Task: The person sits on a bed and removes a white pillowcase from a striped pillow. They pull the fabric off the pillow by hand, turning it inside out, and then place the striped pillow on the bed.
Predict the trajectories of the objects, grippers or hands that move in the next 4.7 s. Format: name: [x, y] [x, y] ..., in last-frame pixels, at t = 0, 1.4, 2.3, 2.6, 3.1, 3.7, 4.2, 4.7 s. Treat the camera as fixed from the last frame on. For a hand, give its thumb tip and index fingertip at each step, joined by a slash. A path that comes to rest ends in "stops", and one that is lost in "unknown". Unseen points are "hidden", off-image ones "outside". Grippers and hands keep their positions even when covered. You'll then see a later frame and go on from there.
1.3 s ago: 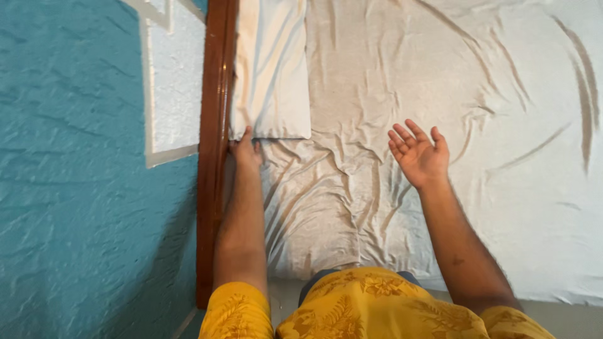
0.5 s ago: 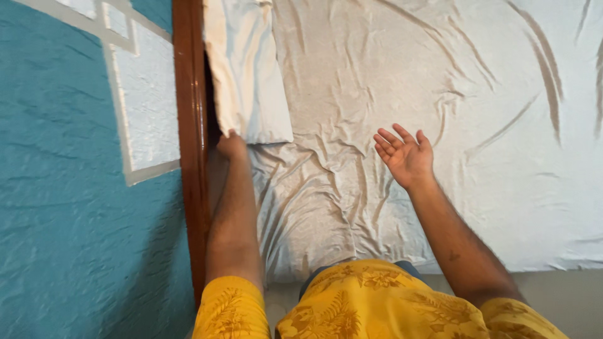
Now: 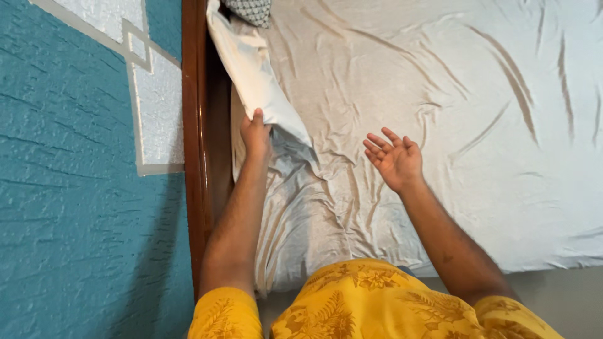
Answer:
white pillowcase: [262, 94] [352, 165] [425, 192] [439, 197] [453, 201] [440, 205] [449, 199] [510, 150]
left hand: [256, 110]/[260, 105] [346, 163]/[352, 160] [378, 153]/[375, 155] [398, 185]/[409, 119] [401, 188]/[429, 162] [413, 173]/[423, 159] [433, 147]/[439, 146] [480, 133]/[512, 126]
right hand: [405, 136]/[382, 130] [422, 173]/[438, 123] [503, 217]/[519, 210] [508, 222]/[529, 216] [520, 246]/[548, 229] [526, 250]/[536, 233] [548, 230]/[570, 218] [579, 210]/[572, 209]

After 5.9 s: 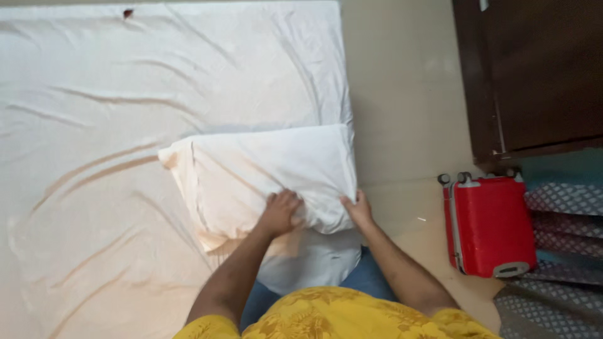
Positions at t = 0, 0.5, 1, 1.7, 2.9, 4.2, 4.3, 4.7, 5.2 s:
white pillowcase: [269, 184] [273, 154] [263, 137] [270, 133] [287, 141] [274, 143] [272, 141] [274, 135] [298, 145]
maroon striped pillow: hidden hidden hidden hidden hidden hidden hidden [199, 172] [223, 175]
left hand: [302, 222]/[301, 200] [219, 187]/[199, 188] [218, 187]/[190, 183] [216, 170]/[206, 180] [208, 182]/[209, 183] [199, 181]/[194, 178] [204, 174]/[199, 170] [228, 172]/[221, 164] [230, 184]/[211, 180]
right hand: [341, 194]/[357, 184] [345, 172]/[360, 163] [331, 157]/[353, 147] [343, 140]/[349, 134] [364, 149]/[378, 146] [325, 162]/[324, 149] [320, 162]/[320, 147] [310, 161]/[312, 143] [290, 170]/[285, 154]

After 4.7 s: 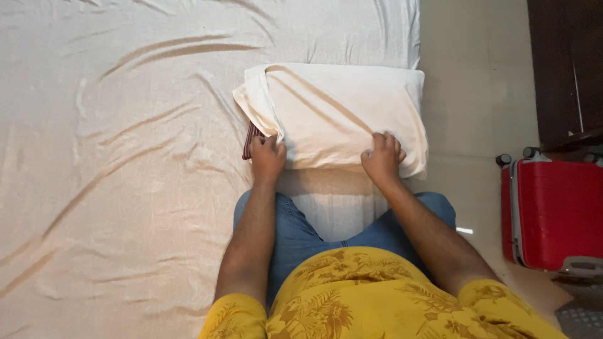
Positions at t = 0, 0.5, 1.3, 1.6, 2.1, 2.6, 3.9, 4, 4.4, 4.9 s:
white pillowcase: [337, 118] [360, 134] [370, 144] [371, 144] [373, 141] [379, 115] [372, 133] [372, 134] [378, 139] [385, 143]
maroon striped pillow: [252, 139] [271, 149] [290, 169] [287, 165] [297, 158] [307, 139] [293, 179] [293, 181] [301, 181] [310, 193]
left hand: [281, 146]/[275, 136] [276, 160]/[258, 151] [284, 174]/[287, 161] [292, 159]/[282, 149] [300, 150]/[293, 140] [309, 131]/[298, 123] [286, 114]/[276, 111] [279, 110]/[276, 107] [283, 116]/[281, 108] [284, 118]/[285, 116]
right hand: [367, 153]/[374, 134] [346, 158]/[345, 140] [313, 161]/[316, 141] [298, 191]/[304, 151] [311, 182]/[314, 146] [333, 153]/[323, 128] [334, 197]/[321, 168] [331, 192]/[325, 168] [342, 192]/[339, 174] [366, 201]/[354, 186]

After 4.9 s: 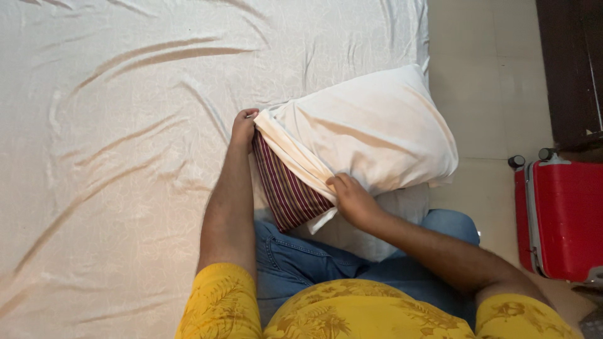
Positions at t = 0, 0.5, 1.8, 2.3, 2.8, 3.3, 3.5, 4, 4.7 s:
white pillowcase: [360, 135] [362, 128] [364, 120] [364, 122] [365, 120] [368, 124] [368, 124] [375, 132] [369, 127]
maroon striped pillow: [287, 190] [289, 184] [277, 142] [273, 138] [274, 142] [277, 156] [282, 157] [283, 156] [269, 135]
left hand: [256, 113]/[258, 111] [251, 128]/[248, 134] [276, 157]/[259, 132] [252, 147]/[239, 130] [258, 159]/[235, 137] [260, 112]/[250, 102] [271, 92]/[255, 85] [287, 88]/[279, 78] [268, 74]/[248, 67]
right hand: [342, 196]/[329, 182] [346, 181]/[337, 164] [317, 182]/[313, 179] [325, 177]/[329, 178] [329, 190]/[328, 183] [313, 119]/[307, 109] [306, 101]/[300, 89] [285, 107]/[300, 73] [298, 78]/[299, 77]

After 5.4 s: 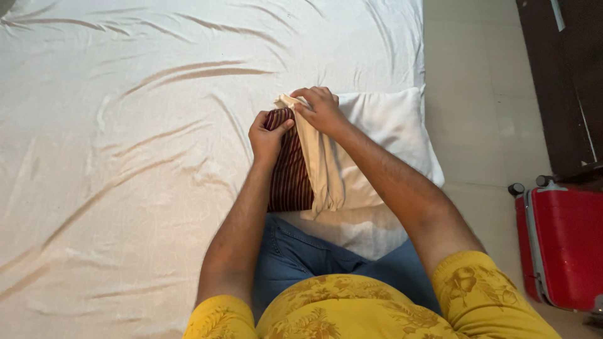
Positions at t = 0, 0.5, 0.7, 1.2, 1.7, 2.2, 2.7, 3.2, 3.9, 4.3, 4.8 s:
white pillowcase: [371, 148] [369, 145] [369, 147] [372, 149] [372, 147] [373, 146] [377, 144] [375, 148] [363, 143] stops
maroon striped pillow: [289, 165] [284, 154] [283, 154] [284, 156] [281, 155] [279, 154] [282, 152] [278, 149] [264, 144] [265, 143] [272, 147]
left hand: [292, 121]/[281, 117] [277, 115]/[269, 110] [265, 110]/[259, 105] [267, 115]/[259, 109] [271, 152]/[251, 144] [271, 170]/[256, 175] [273, 182]/[266, 181] [259, 164]/[254, 165] [237, 160]/[229, 160] [239, 161]/[217, 156] [261, 137]/[249, 124]
right hand: [297, 109]/[296, 98] [322, 89]/[326, 86] [330, 88]/[335, 88] [326, 99]/[331, 94] [328, 116]/[325, 102] [313, 161]/[311, 141] [321, 198]/[303, 195] [319, 196]/[309, 189] [321, 195]/[315, 190] [320, 193]/[311, 187] [334, 151]/[331, 138]

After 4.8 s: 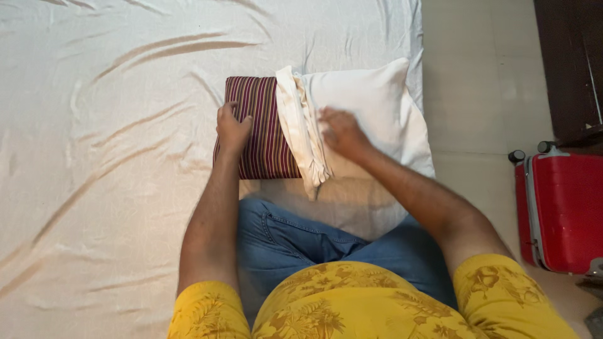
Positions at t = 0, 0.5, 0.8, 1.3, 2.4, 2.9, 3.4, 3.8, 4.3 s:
white pillowcase: [356, 122] [351, 126] [354, 134] [355, 150] [347, 148] [355, 142] stops
maroon striped pillow: [259, 129] [257, 132] [257, 138] [255, 152] stops
left hand: [248, 118]/[235, 104] [261, 96]/[260, 85] [273, 92]/[274, 86] [276, 97]/[279, 90] [265, 92]/[265, 93] [270, 93]/[268, 94] [272, 93]/[271, 96] [269, 91]/[266, 93] [262, 93]/[260, 97]
right hand: [324, 134]/[321, 121] [341, 90]/[340, 76] [338, 93]/[338, 78] [338, 97]/[337, 91] [373, 88]/[371, 90] [342, 85]/[340, 72] [322, 92]/[321, 90] [340, 85]/[336, 84] [348, 84]/[345, 84]

